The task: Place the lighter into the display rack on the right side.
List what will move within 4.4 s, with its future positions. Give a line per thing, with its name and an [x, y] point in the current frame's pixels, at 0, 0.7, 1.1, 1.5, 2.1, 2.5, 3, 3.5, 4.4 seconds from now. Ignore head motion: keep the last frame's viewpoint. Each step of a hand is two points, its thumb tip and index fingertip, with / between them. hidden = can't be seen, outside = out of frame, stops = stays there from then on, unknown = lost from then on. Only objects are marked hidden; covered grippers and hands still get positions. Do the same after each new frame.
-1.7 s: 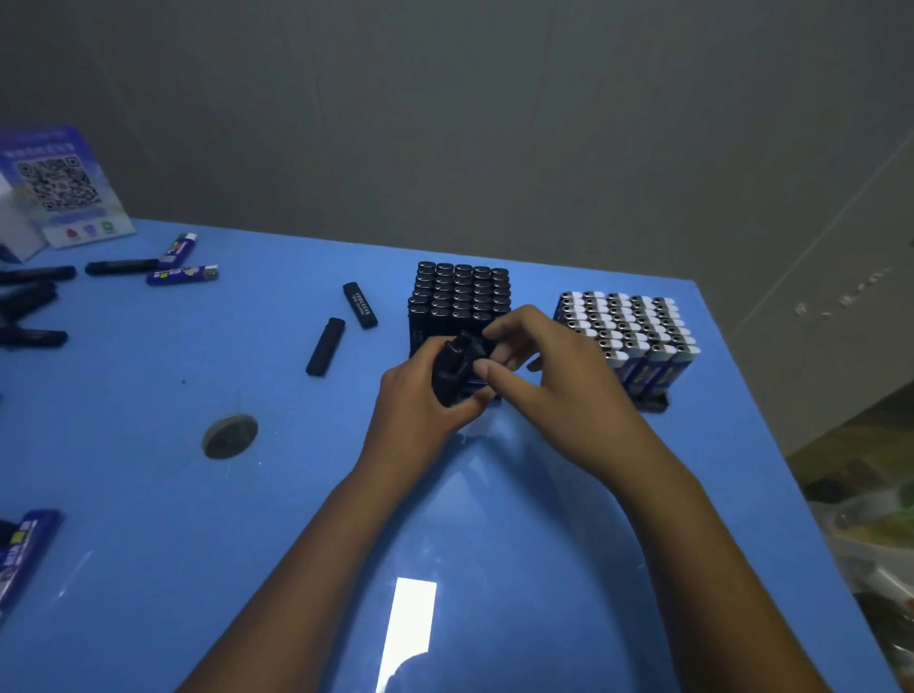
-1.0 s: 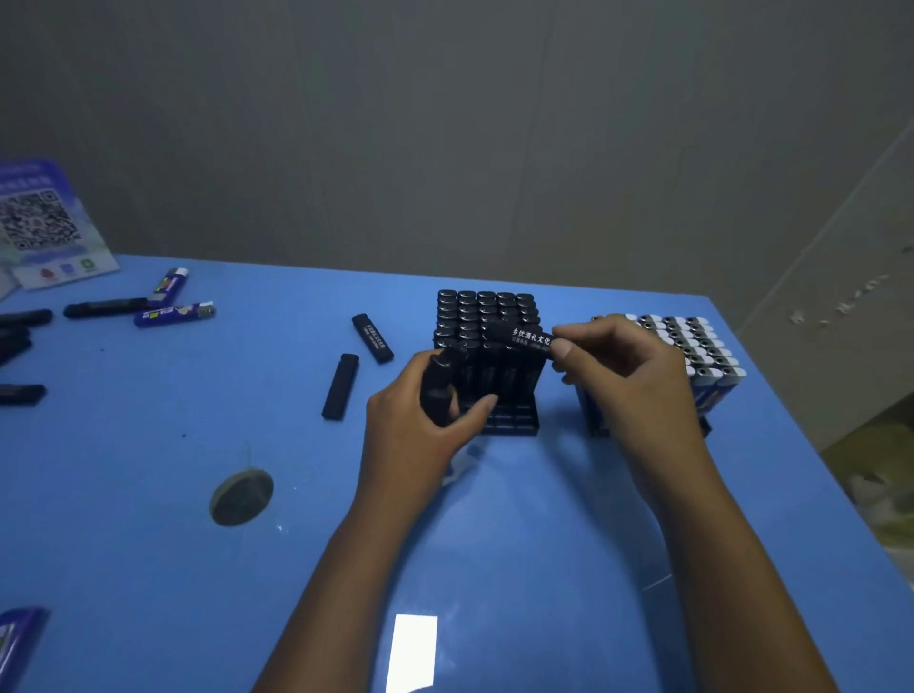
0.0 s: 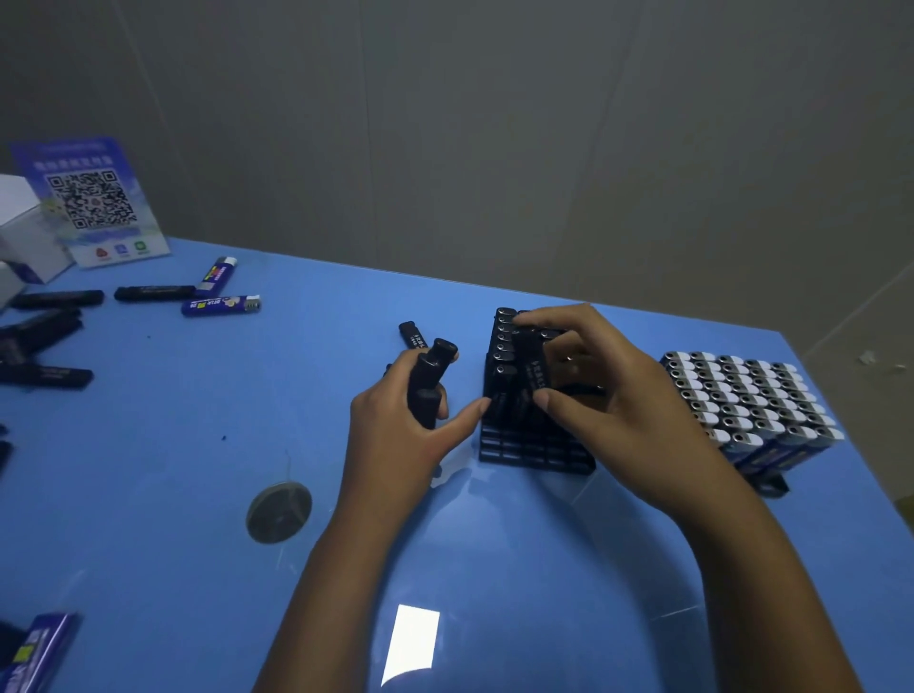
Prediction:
bunch of black lighters: [428, 381] [420, 384] [420, 384] [434, 385] [453, 407] [431, 392] [434, 390] stops
black lighter: [533, 366] [516, 399] [508, 403] stops
black lighter: hidden hidden hidden hidden [473, 380] [545, 377] [545, 406] [530, 413] [526, 414]
left hand: [484, 394]/[451, 355] [475, 395]/[442, 372] [471, 393]/[442, 370] [485, 393]/[464, 355] [488, 410]/[486, 364] [465, 393]/[458, 349] [467, 394]/[460, 353] [469, 391]/[460, 350] [476, 391]/[468, 351]
right hand: [538, 391]/[522, 322] [520, 390]/[523, 372] [512, 401]/[517, 393] [504, 377]/[503, 365] [493, 376]/[489, 368] [562, 349]/[560, 346] [555, 382]/[569, 368] [529, 400]/[545, 390] [530, 398]/[533, 391]

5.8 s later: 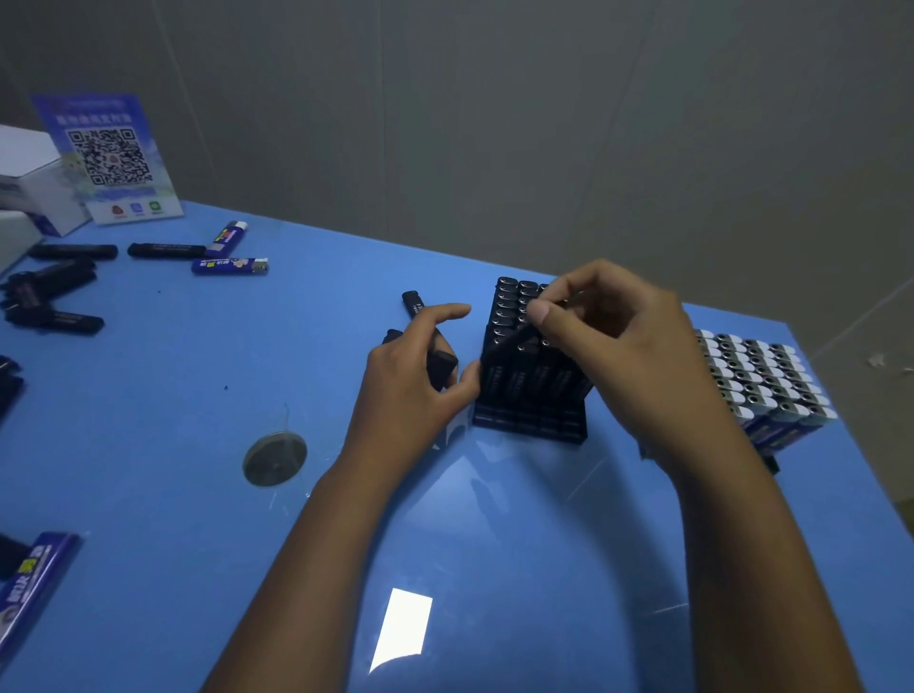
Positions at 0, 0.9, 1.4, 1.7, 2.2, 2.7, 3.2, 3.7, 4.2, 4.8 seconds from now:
black lighter: [514, 340] [547, 373] [543, 376] stops
black lighter: [440, 367] [443, 370] [443, 368] [445, 370] [450, 370] [525, 326] [533, 296] [536, 292] [534, 301] [553, 296]
left hand: [475, 360]/[468, 306] [484, 364]/[473, 312] [481, 363]/[471, 309] [486, 368]/[473, 308] [490, 384]/[475, 312] [490, 370]/[439, 296] [489, 368]/[424, 285] [487, 369]/[427, 291] [486, 366]/[427, 293] [485, 370]/[426, 300]
right hand: [535, 304]/[543, 311] [553, 364]/[567, 347] [553, 369]/[568, 366] [532, 353]/[539, 347] [456, 373]/[445, 349] [564, 318]/[567, 306] [563, 323]/[574, 309] [558, 329]/[542, 285] [537, 352]/[545, 317] [564, 321]/[562, 281]

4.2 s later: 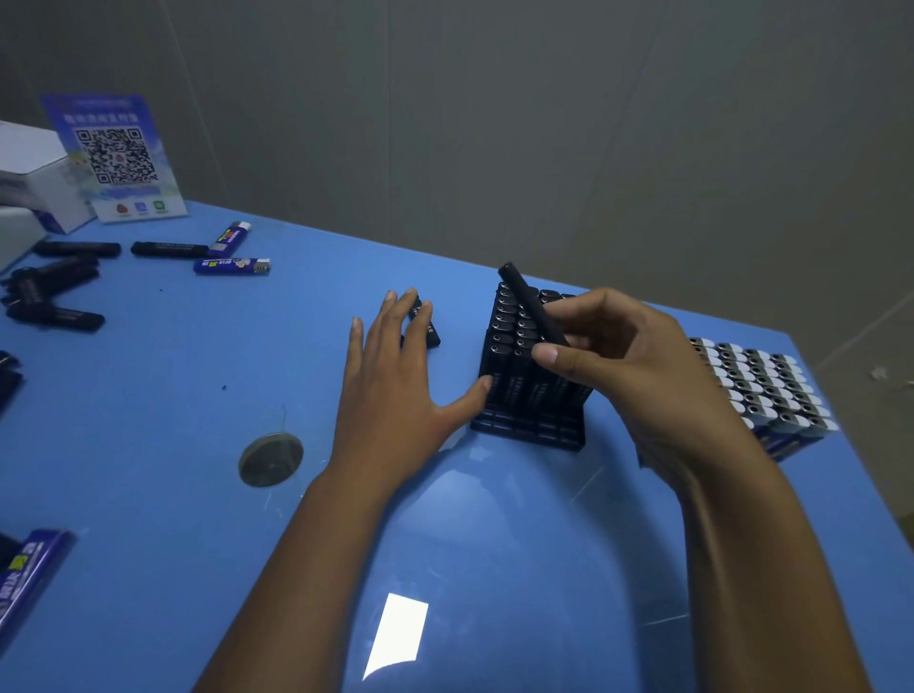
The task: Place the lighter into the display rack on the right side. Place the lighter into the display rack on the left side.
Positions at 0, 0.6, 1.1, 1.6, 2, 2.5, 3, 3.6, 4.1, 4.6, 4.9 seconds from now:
black lighter: [533, 306] [552, 302] [573, 306] [573, 382] [566, 390] [560, 384] hidden hidden hidden hidden hidden
black lighter: [427, 326] [427, 326] [427, 326] [427, 326] [427, 326] [427, 326] [427, 326] [384, 319] [332, 364] [328, 363] [179, 391]
left hand: [485, 371]/[427, 296] [483, 375]/[426, 303] [493, 396]/[438, 301] [490, 399]/[431, 306] [489, 397]/[431, 305] [476, 382]/[420, 300] [454, 363]/[413, 303] [376, 361]/[386, 346] [260, 403]/[279, 343] [326, 365]/[335, 341] [167, 406]/[206, 359]
right hand: [535, 357]/[544, 322] [563, 326]/[561, 287] [573, 334]/[594, 275] [566, 355]/[578, 339] [570, 376]/[577, 367] [555, 332]/[567, 339] [533, 315]/[554, 274] [477, 216]/[487, 201] [348, 221]/[358, 193] [348, 253]/[373, 219] [255, 251]/[287, 215]

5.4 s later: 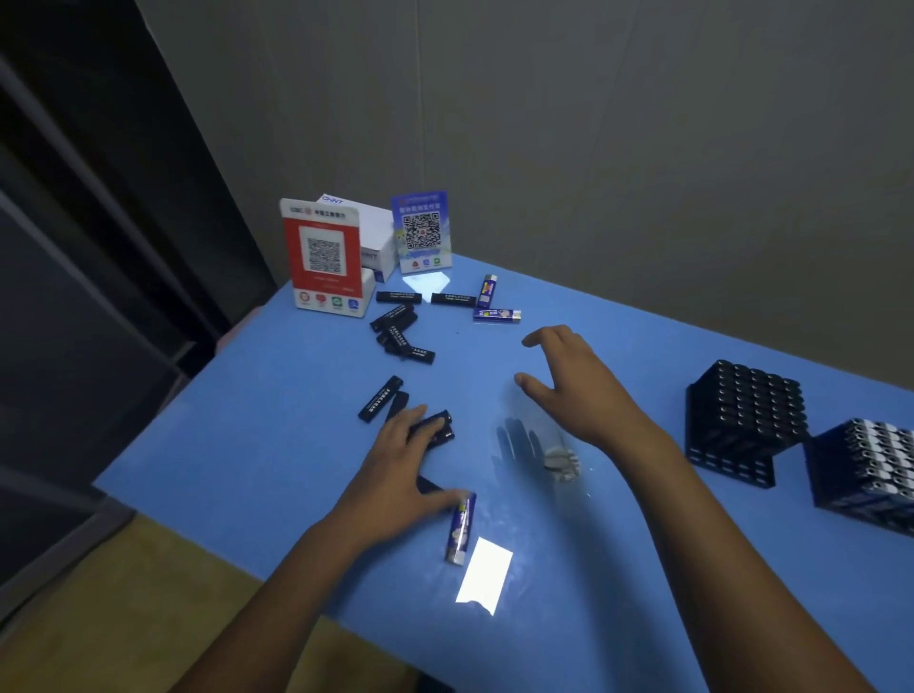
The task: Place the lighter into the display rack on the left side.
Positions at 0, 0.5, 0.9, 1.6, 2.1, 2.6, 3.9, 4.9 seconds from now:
black lighter: [434, 432] [427, 444] [430, 420] [439, 391] [438, 373] [537, 380] [684, 422] [782, 416]
black lighter: [380, 399] [385, 394] [416, 380] [437, 381] hidden hidden [651, 385] [652, 391]
black lighter: [430, 489] [416, 466] [423, 439] [433, 410] [440, 390] [538, 400] [670, 433] [673, 429]
purple lighter with white top: [460, 527] [429, 479] [439, 445] [441, 417] [439, 400] [531, 413] hidden [692, 420]
left hand: [467, 491]/[444, 412] [434, 493]/[395, 402] [438, 457]/[406, 369] [412, 412]/[415, 374] [424, 393]/[422, 365] [535, 417]/[544, 375] [667, 439]/[672, 398] [663, 440]/[677, 398]
right hand: [519, 371]/[526, 340] [514, 387]/[519, 350] [502, 333]/[508, 303] [490, 330]/[499, 303] [526, 350]/[556, 300] [622, 379]/[670, 328] [701, 427]/[704, 416] [803, 415]/[803, 405]

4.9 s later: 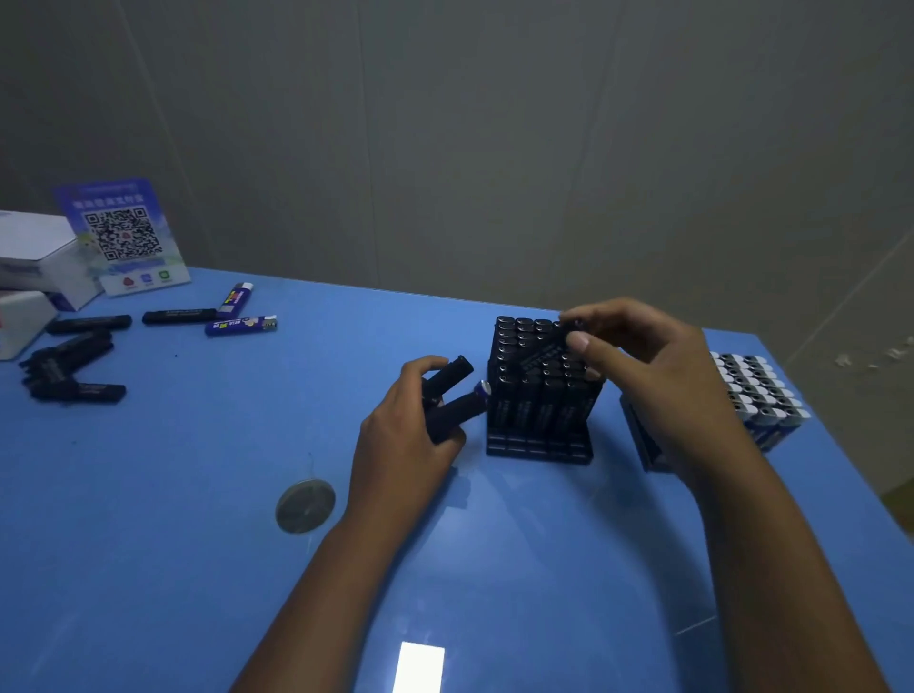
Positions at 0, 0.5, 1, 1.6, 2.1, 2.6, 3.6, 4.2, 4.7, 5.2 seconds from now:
black lighter: [550, 347] [582, 356] [608, 394] [592, 407] hidden hidden hidden hidden hidden hidden
black lighter: [446, 379] [456, 377] [471, 384] [467, 383] [461, 380] [471, 393] [545, 428] [663, 427] [658, 430] [657, 433]
black lighter: [456, 413] [461, 414] [473, 420] [470, 419] [466, 417] [474, 424] [550, 463] [666, 461] [661, 464] [660, 466]
purple lighter with white top: [476, 394] [486, 391] [501, 397] [497, 396] [492, 391] [515, 399] [689, 383] [811, 470] [784, 453] [765, 452]
left hand: [447, 431]/[444, 367] [463, 425]/[462, 365] [480, 432]/[482, 372] [477, 431]/[476, 371] [471, 430]/[467, 369] [498, 431]/[479, 371] [574, 463]/[553, 408] [689, 461]/[668, 408] [680, 462]/[670, 413] [679, 465]/[666, 414]
right hand: [571, 339]/[566, 324] [606, 346]/[608, 328] [621, 382]/[622, 364] [598, 400]/[605, 392] [526, 390]/[521, 360] [528, 405]/[527, 385] [664, 406]/[698, 318] [797, 448]/[831, 439] [791, 447]/[797, 422] [778, 446]/[775, 428]

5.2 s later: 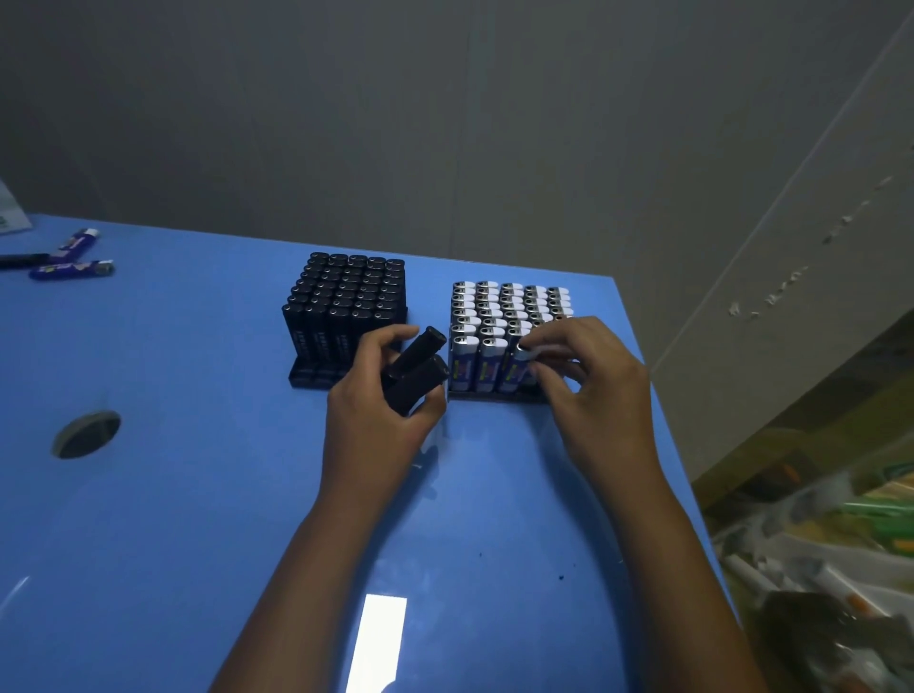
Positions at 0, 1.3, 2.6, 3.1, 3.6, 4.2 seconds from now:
black lighter: [414, 353] [348, 352] [231, 309] [265, 324] [264, 325] [280, 335]
black lighter: [416, 384] [352, 383] [233, 351] [224, 343] stops
purple lighter with white top: [517, 369] [478, 364] hidden hidden hidden hidden
left hand: [441, 384]/[419, 334] [370, 387]/[347, 331] [247, 358]/[233, 299] [237, 351]/[219, 295] stops
right hand: [543, 367]/[529, 346] [449, 351]/[448, 319] [246, 288]/[243, 278] [278, 305]/[277, 301] [288, 319]/[275, 300] [301, 326]/[284, 312]

